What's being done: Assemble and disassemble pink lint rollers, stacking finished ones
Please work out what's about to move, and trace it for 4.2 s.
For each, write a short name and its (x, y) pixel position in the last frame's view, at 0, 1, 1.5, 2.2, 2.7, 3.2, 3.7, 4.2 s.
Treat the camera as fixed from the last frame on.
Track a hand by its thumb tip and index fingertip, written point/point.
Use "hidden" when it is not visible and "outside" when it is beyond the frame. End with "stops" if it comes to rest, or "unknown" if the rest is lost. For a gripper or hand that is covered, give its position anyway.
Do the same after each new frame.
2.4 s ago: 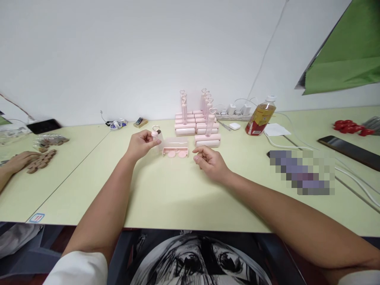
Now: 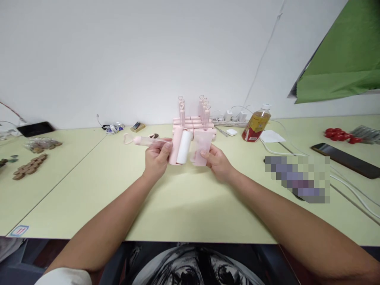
pink lint roller frame with handle: (166, 144) (184, 157) (186, 181) (183, 182) (177, 192) (175, 189) stops
white lint roll: (185, 147) (200, 152) (192, 164) (189, 159) (197, 160) (196, 163) (197, 166) (198, 150)
left hand: (171, 142)/(172, 142) (191, 162)/(186, 153) (187, 163)/(181, 156) (184, 163)/(172, 158) (185, 172)/(178, 167) (187, 166)/(184, 156) (186, 168)/(182, 159) (183, 153)/(181, 147)
right hand: (199, 151)/(196, 145) (198, 151)/(192, 147) (189, 167)/(185, 165) (186, 164)/(184, 163) (195, 154)/(192, 159) (194, 157)/(190, 163) (194, 160)/(189, 164) (200, 156)/(195, 151)

